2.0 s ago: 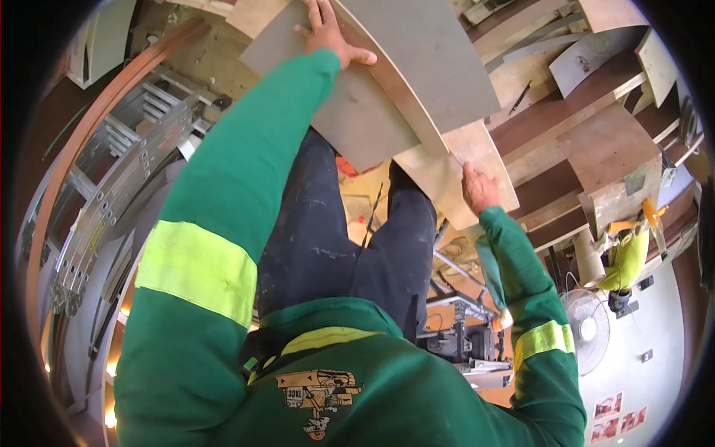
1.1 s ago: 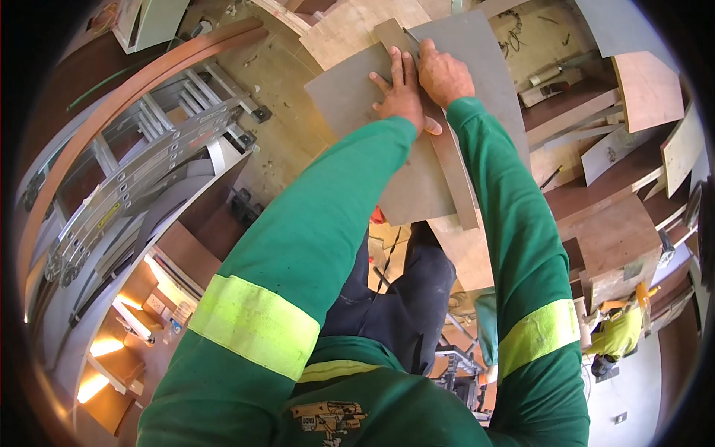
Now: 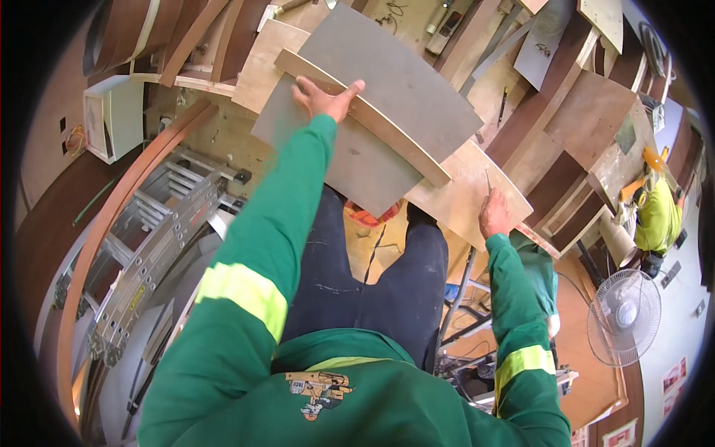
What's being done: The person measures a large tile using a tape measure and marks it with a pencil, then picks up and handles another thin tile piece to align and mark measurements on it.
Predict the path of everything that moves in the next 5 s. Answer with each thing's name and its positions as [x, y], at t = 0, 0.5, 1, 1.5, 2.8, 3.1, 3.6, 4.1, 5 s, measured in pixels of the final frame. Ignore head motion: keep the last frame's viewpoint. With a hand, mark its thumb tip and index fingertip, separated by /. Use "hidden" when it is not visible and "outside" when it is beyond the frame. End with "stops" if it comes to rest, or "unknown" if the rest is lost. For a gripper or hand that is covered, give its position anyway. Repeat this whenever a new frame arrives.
wide gray laminate sheet: [366, 112] [364, 106] [391, 121] [542, 188] [599, 277] [546, 137] [222, 131] [193, 189] [309, 68]
gray laminate offcut: hidden hidden hidden hidden hidden [615, 301] [501, 164] outside outside
wooden straightedge strip: [366, 115] [309, 97] [245, 21] [222, 100] stops
utility knife: [489, 184] hidden hidden hidden hidden hidden [478, 197] stops
left hand: [362, 84]/[294, 78] [319, 78]/[263, 83] [284, 64]/[281, 18] [320, 91]/[326, 82] [586, 146]/[561, 140] [512, 45]/[490, 63] [164, 151]/[181, 145] [154, 217]/[172, 208] [267, 63]/[274, 64]
right hand: [486, 197]/[491, 191] [422, 78]/[446, 59] [466, 151]/[468, 146] [606, 282]/[601, 253] [609, 368]/[623, 329] [622, 366]/[633, 337] [527, 188]/[530, 176] [555, 26]/[555, 23] [461, 283]/[461, 278]

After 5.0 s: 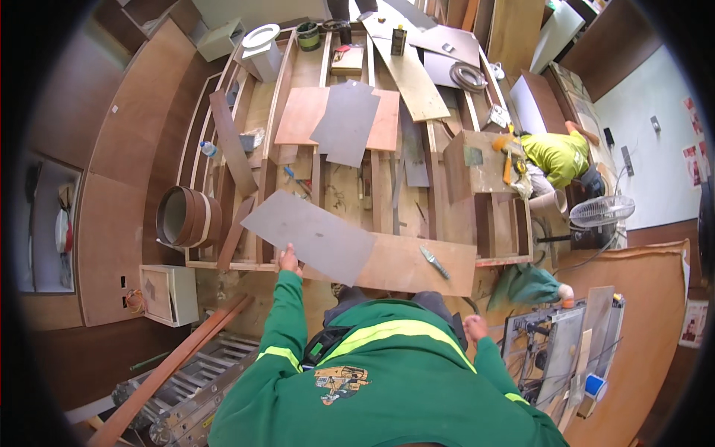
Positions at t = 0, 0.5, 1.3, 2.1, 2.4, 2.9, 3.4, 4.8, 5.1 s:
wide gray laminate sheet: [309, 236] [344, 243] [369, 232] stops
long gray laminate strip with sticker: hidden hidden [340, 123] [340, 123] [340, 123] [344, 121] [342, 124] [360, 224] [349, 228]
left hand: [288, 240]/[290, 242] [328, 247]/[328, 252] [326, 147]/[315, 165] [322, 156]/[321, 157] [324, 157]/[322, 154] [338, 147]/[326, 154] [333, 144]/[327, 146] [374, 244]/[367, 251] [349, 241]/[347, 242]
right hand: [466, 319]/[464, 317] [448, 301]/[447, 301] [441, 323]/[439, 324] [455, 348]/[451, 349] [452, 339]/[449, 339] [452, 341]/[448, 341] [449, 341]/[444, 341] [448, 332]/[448, 335] [428, 264]/[432, 262]

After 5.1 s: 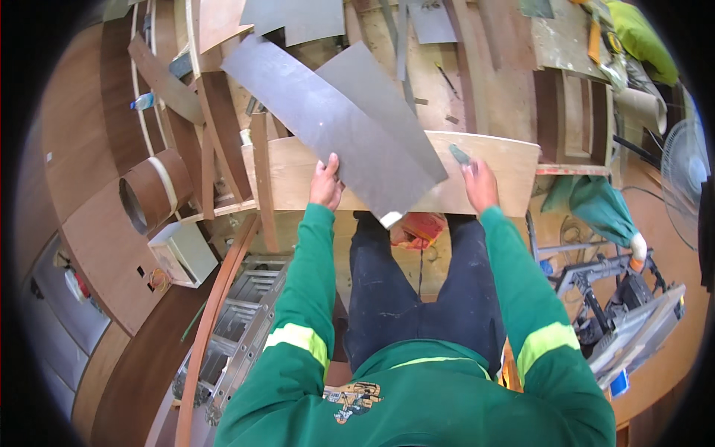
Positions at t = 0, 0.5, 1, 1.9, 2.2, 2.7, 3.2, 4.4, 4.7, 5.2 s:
wide gray laminate sheet: [385, 106] [357, 121] [359, 51] [350, 42] stops
long gray laminate strip with sticker: [333, 129] [318, 167] [395, 162] [391, 155] [388, 160] [377, 154] [387, 181] [363, 226] [366, 227] [370, 232]
utility knife: [461, 156] hidden hidden [486, 186] [506, 184] [483, 201] stops
left hand: [334, 153]/[336, 150] [341, 204]/[343, 198] [465, 212]/[466, 215] [340, 188]/[323, 145] [347, 204]/[326, 159] [270, 211]/[258, 228] [261, 225]/[270, 227] [229, 270]/[236, 264] [235, 268]/[242, 263] [241, 274]/[249, 269]
right hand: [464, 168]/[470, 163] [433, 125]/[432, 118] outside [488, 186]/[500, 178] [504, 208]/[515, 209] [496, 126]/[509, 123] [508, 130]/[511, 135] [499, 181]/[498, 187] [502, 182]/[500, 183] [506, 185]/[502, 184]

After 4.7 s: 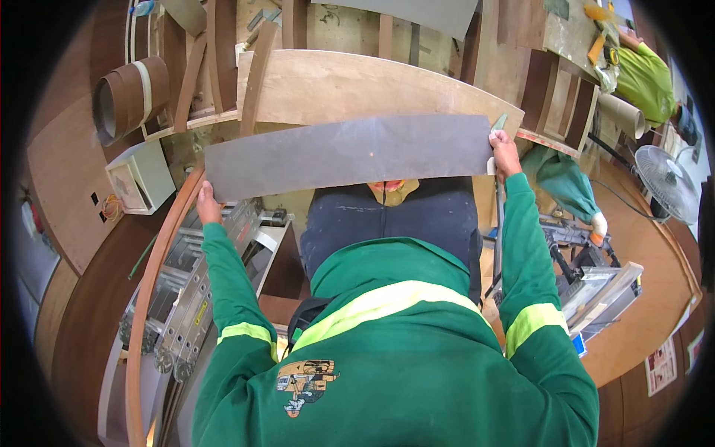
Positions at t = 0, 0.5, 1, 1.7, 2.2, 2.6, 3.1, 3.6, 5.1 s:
long gray laminate strip with sticker: [350, 151] [351, 156] [349, 152] [354, 100] [407, 94] [424, 97] [361, 113] [374, 113] [374, 113]
left hand: [202, 180]/[209, 179] [209, 188]/[217, 185] [212, 189]/[220, 187] [224, 104]/[221, 98] [357, 120]/[350, 108] [335, 104]/[327, 96] [265, 136]/[258, 131] [320, 55]/[317, 42] [346, 40]/[338, 36]
right hand: [488, 132]/[486, 134] [491, 135]/[487, 134] [494, 138]/[490, 136] [497, 134]/[500, 120] [507, 135]/[517, 125] [537, 111]/[544, 100] [467, 80]/[480, 75] [412, 131]/[431, 127] [460, 58]/[465, 58]

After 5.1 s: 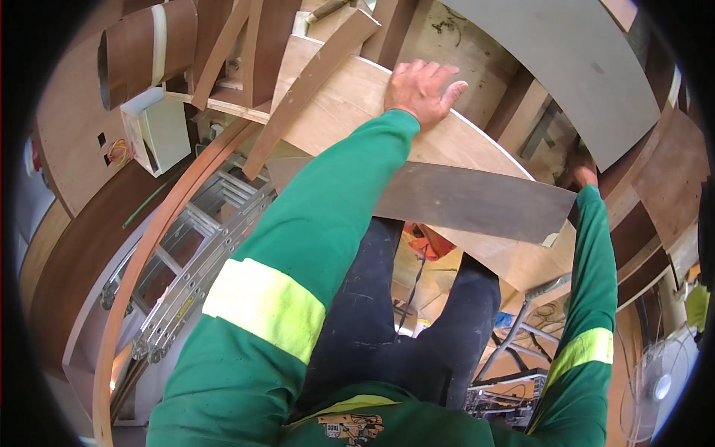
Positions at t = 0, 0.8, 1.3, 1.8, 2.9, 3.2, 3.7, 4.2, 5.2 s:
long gray laminate strip with sticker: [436, 194] [436, 194] [419, 183] [430, 194] [421, 196] [419, 187] [425, 174] stops
wooden straightedge strip: [302, 89] [302, 89] [302, 89] [299, 104] [314, 108] stops
black pencil with yellow end: hidden [510, 282] [501, 195] [526, 200] [514, 200] [501, 188] [495, 188] [454, 266] [556, 227]
red tape measure: hidden hidden hidden [273, 71] hidden hidden [238, 42] [424, 262] [390, 213]
left hand: [462, 86]/[453, 70] [452, 79]/[445, 67] [456, 82]/[448, 62] [320, 84]/[313, 72] [316, 52]/[327, 53] [299, 50]/[304, 53] [242, 29]/[256, 33] [427, 246]/[427, 244] [411, 222]/[393, 210]
right hand: [568, 153]/[572, 152] [510, 281]/[508, 283] [481, 204]/[501, 216] [501, 208]/[524, 219] [490, 208]/[515, 218] [482, 201]/[509, 209] [484, 197]/[492, 209] [434, 268]/[435, 265] [531, 229]/[527, 231]

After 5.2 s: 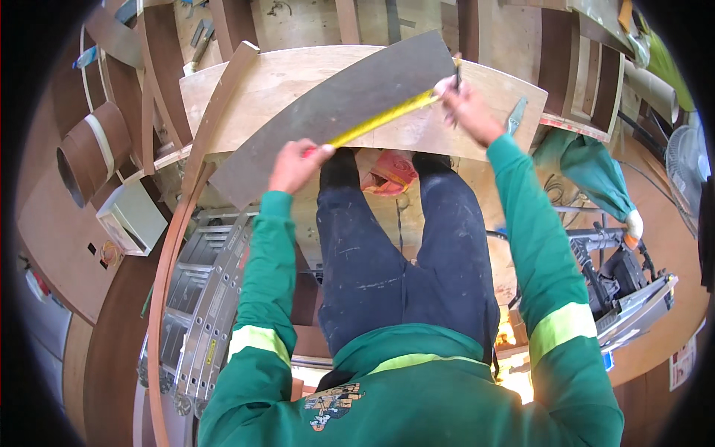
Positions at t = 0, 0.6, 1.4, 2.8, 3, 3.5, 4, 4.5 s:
black pencil with yellow end: [458, 73] [463, 26] [445, 36] [390, 51] [390, 50] [474, 97] [493, 257] [512, 197]
red tape measure: [309, 153] [267, 129] [270, 128] [272, 130] [271, 130] [268, 129] [318, 110] [274, 183]
left hand: [330, 150]/[318, 153] [284, 121]/[274, 128] [284, 119]/[274, 126] [286, 121]/[275, 125] [285, 122]/[275, 127] [282, 122]/[272, 128] [338, 104]/[327, 106] [284, 174]/[285, 185]
right hand: [435, 88]/[438, 95] [447, 36]/[449, 39] [419, 35]/[412, 38] [369, 63]/[377, 60] [368, 63]/[376, 62] [452, 89]/[445, 92] [481, 245]/[477, 253] [500, 190]/[494, 188]

